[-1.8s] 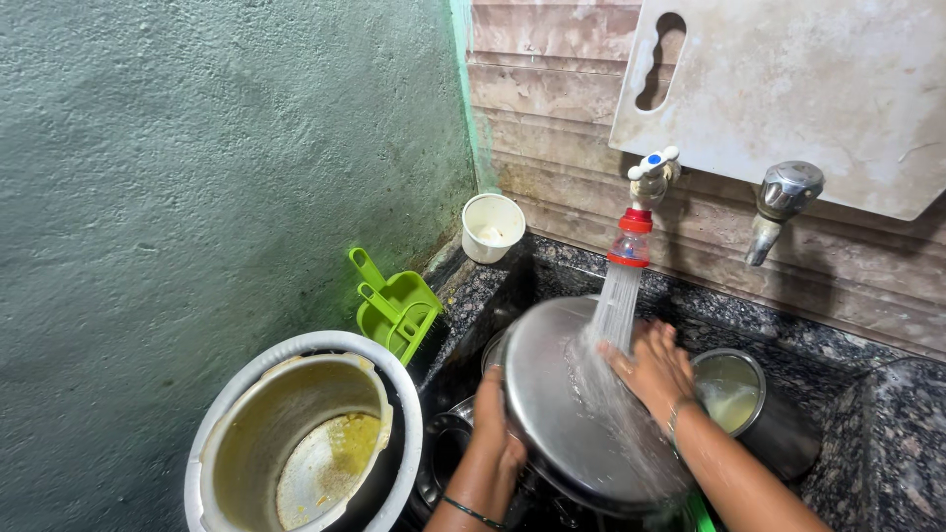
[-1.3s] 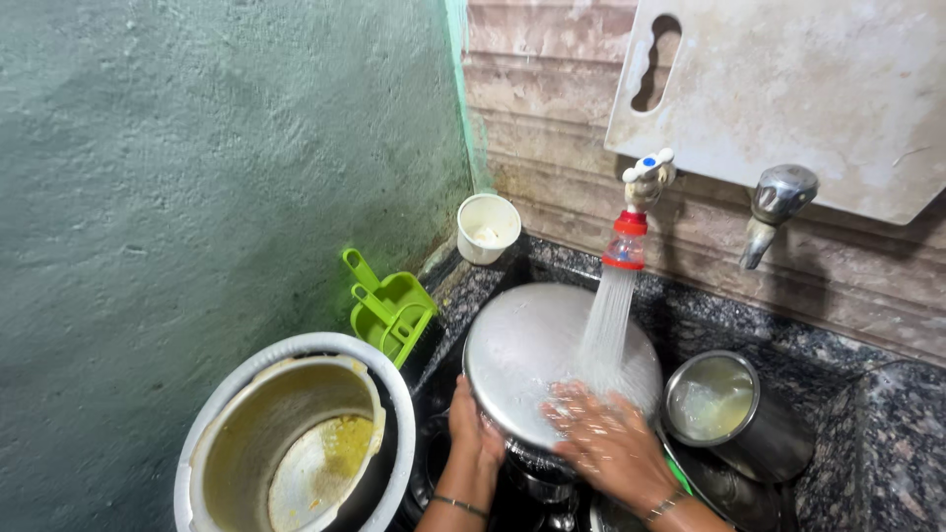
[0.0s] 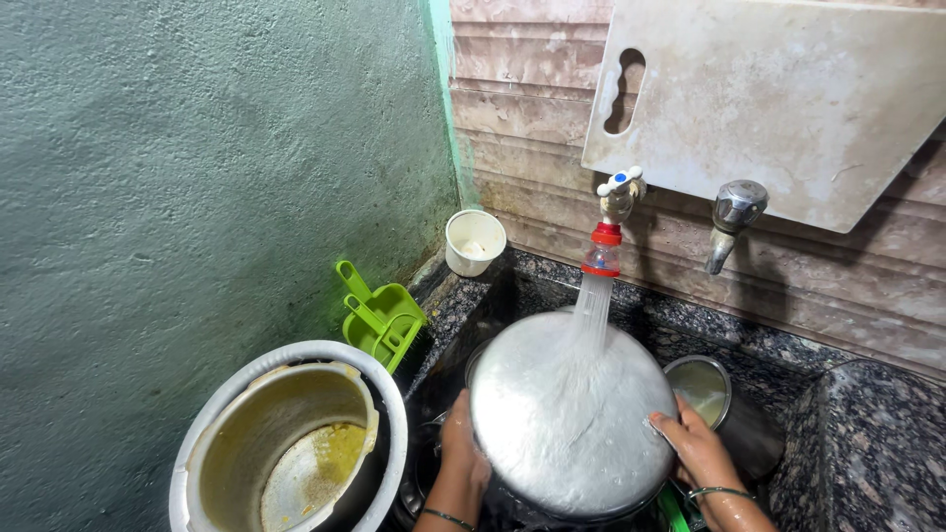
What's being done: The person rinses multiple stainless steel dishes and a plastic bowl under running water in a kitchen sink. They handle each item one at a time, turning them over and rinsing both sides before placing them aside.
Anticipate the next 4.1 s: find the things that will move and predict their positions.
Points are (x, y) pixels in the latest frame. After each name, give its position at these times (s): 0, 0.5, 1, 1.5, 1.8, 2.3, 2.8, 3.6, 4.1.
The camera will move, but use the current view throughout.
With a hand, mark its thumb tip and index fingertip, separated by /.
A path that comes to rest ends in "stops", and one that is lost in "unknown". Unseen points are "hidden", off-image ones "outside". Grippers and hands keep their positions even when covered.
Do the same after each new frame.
large round steel plate: (573, 417) (566, 404) (630, 396) (603, 405) (617, 391) (606, 403) (594, 384) (623, 420) (588, 409)
left hand: (464, 388)/(484, 387) (455, 373)/(477, 371) (501, 375)/(543, 384) (506, 384)/(500, 377) (513, 368)/(512, 350) (506, 377)/(515, 368) (494, 376)/(496, 377) (510, 410)/(525, 405) (491, 395)/(485, 376)
right hand: (651, 411)/(659, 397) (648, 395)/(664, 388) (726, 419)/(739, 374) (687, 469)/(669, 455) (546, 466)/(538, 449) (621, 357)/(603, 336) (585, 467)/(595, 477) (597, 310)/(598, 305) (610, 169)/(618, 154)

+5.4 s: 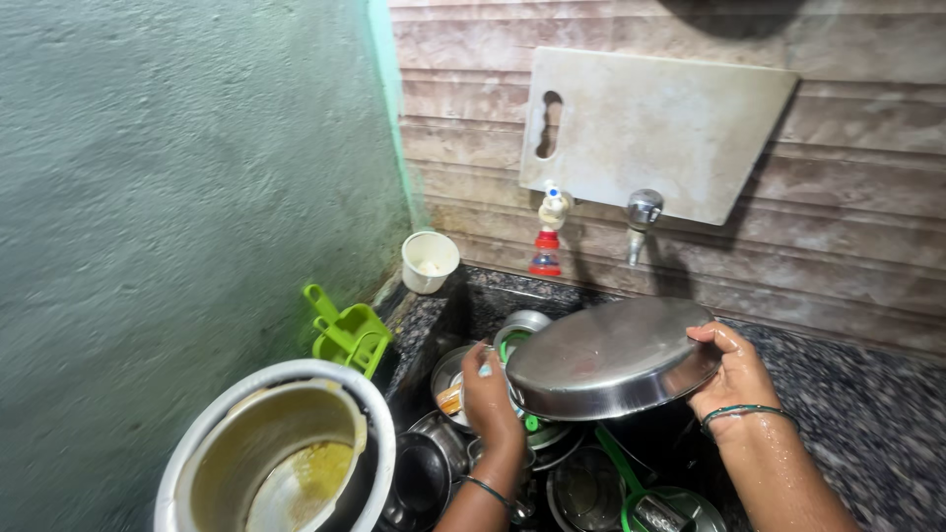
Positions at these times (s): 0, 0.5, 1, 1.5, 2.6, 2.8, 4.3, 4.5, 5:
large round steel plate: (613, 358) (624, 386) outside outside hidden hidden hidden hidden hidden
round-bottomed steel bowl: hidden outside outside outside outside outside outside outside (758, 403)
left hand: (495, 346)/(493, 339) (514, 362)/(527, 361) (768, 295)/(763, 275) outside outside (863, 332)/(878, 347) (656, 371)/(660, 362) (656, 377)/(661, 368) (609, 381)/(611, 383)
right hand: (696, 330)/(695, 324) (726, 389)/(710, 378) outside outside outside (875, 235)/(844, 248) (904, 482)/outside (911, 512)/outside (774, 396)/(787, 335)

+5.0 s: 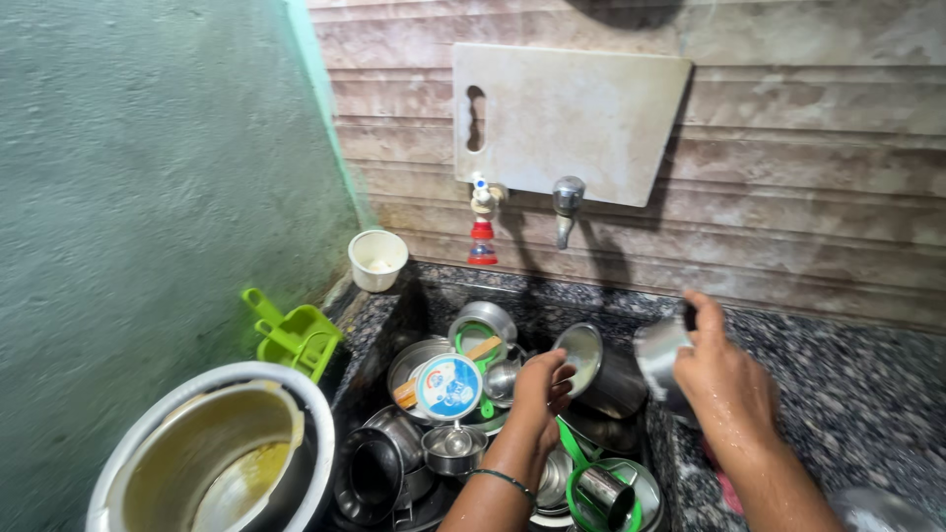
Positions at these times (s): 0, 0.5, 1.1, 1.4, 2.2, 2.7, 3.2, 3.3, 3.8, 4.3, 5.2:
round-bottomed steel bowl: (670, 362) (538, 361) (488, 355) (478, 334) (491, 307) (481, 315) (500, 308) (495, 317) (494, 323) (518, 339) (490, 326)
left hand: (552, 357)/(556, 360) (477, 369)/(515, 381) (436, 357)/(450, 351) (440, 332)/(455, 326) (454, 315)/(465, 315) (444, 327)/(464, 324) (465, 308)/(461, 308) (474, 316)/(462, 303) (471, 324)/(463, 310) (494, 322)/(496, 313) (450, 311)/(477, 320)
right hand: (690, 357)/(701, 302) (589, 341)/(578, 325) (540, 285)/(541, 266) (491, 219)/(503, 199) (535, 217)/(534, 197) (526, 316)/(510, 318) (480, 347)/(480, 336) (489, 370)/(479, 352) (500, 377)/(493, 369) (521, 348)/(516, 338) (526, 303)/(514, 315)

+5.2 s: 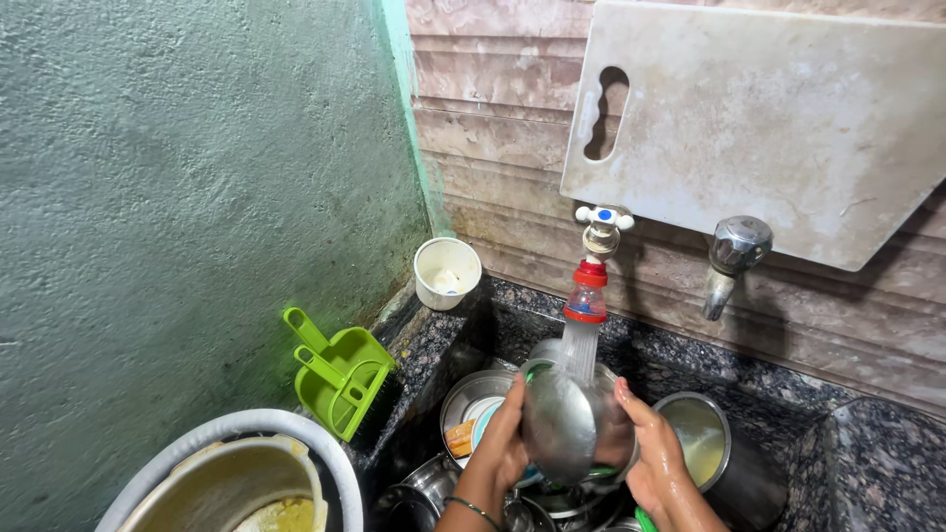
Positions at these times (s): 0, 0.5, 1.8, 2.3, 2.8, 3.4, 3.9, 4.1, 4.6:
round-bottomed steel bowl: (576, 423) (576, 418) (581, 404) (587, 394) (604, 418) (608, 418) (585, 426) (593, 435) (558, 457)
left hand: (519, 374)/(552, 386) (547, 365)/(555, 370) (525, 370)/(544, 375) (545, 377)/(557, 383) (565, 387)/(568, 365) (571, 393)/(576, 375) (537, 386)/(545, 377) (543, 389)/(551, 376) (503, 415)/(513, 402)
right hand: (625, 384)/(604, 392) (585, 417)/(598, 381) (596, 350)/(584, 356) (579, 441)/(575, 419) (554, 429)/(545, 415) (560, 412)/(557, 406) (601, 280)/(593, 244) (591, 243)/(602, 235) (628, 356)/(642, 336)

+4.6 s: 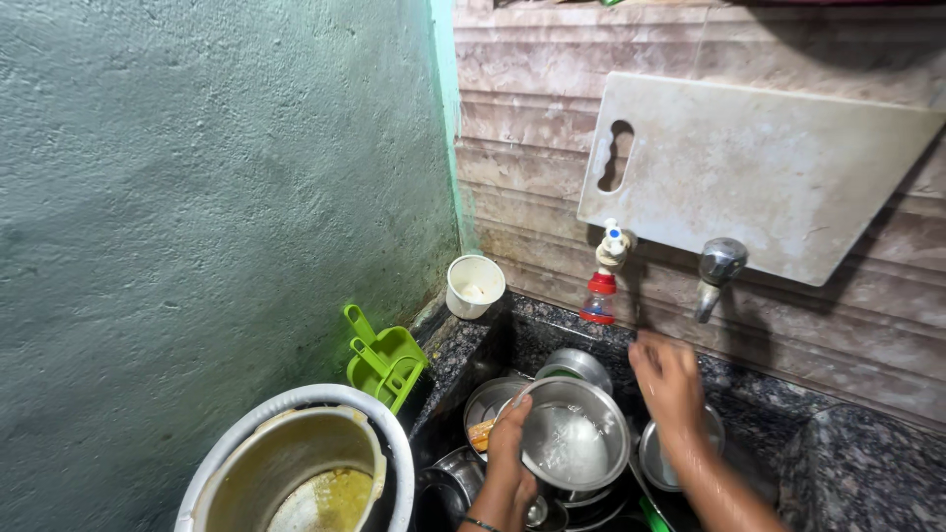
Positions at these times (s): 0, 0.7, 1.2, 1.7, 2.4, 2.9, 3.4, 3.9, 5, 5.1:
round-bottomed steel bowl: (571, 434) (611, 510) (609, 513) (638, 526) outside outside outside outside outside outside
left hand: (525, 396)/(533, 389) (545, 457)/(550, 443) (556, 465)/(565, 457) (589, 468)/(596, 470) (620, 460)/(664, 503) (937, 406)/outside outside outside (817, 477)/(829, 458) (785, 472)/(798, 455)
right hand: (632, 349)/(644, 334) (673, 488)/(664, 465) (714, 458)/(692, 450) outside (724, 519)/(772, 494) outside outside outside outside outside

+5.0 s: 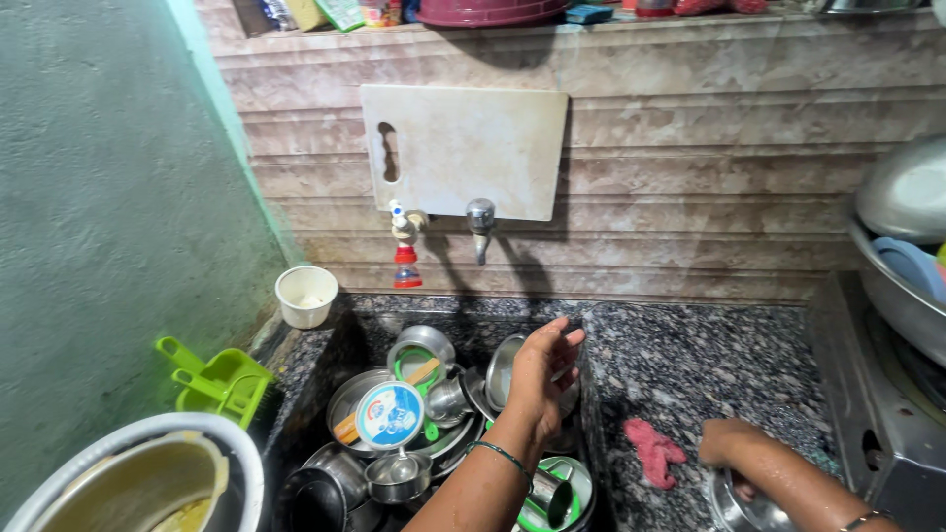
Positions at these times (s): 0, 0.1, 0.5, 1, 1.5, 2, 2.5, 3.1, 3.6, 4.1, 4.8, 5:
flat-bottomed cylindrical steel container: (748, 502) (747, 496) (722, 487) (615, 346) (448, 394) (390, 365) (407, 339) (416, 336) (419, 354) (407, 353) (425, 353) (413, 354)
left hand: (554, 334)/(563, 322) (539, 339)/(548, 327) (484, 364)/(492, 354) (500, 383)/(505, 379) (391, 410)/(428, 393) (351, 387)/(367, 378) (376, 351)/(391, 345) (386, 352)/(401, 341) (381, 358)/(399, 359) (376, 359)/(384, 364) (410, 356)/(398, 349) (405, 352)/(406, 345)
right hand: (716, 452)/(716, 444) (711, 425)/(710, 412) (697, 461)/(694, 427) (621, 336)/(625, 298) (499, 368)/(486, 357) (424, 271)/(432, 249) (414, 233)/(417, 230) (404, 219)/(389, 198) (468, 359)/(457, 361) (414, 338)/(407, 344) (421, 400)/(422, 395) (409, 403)/(408, 399)

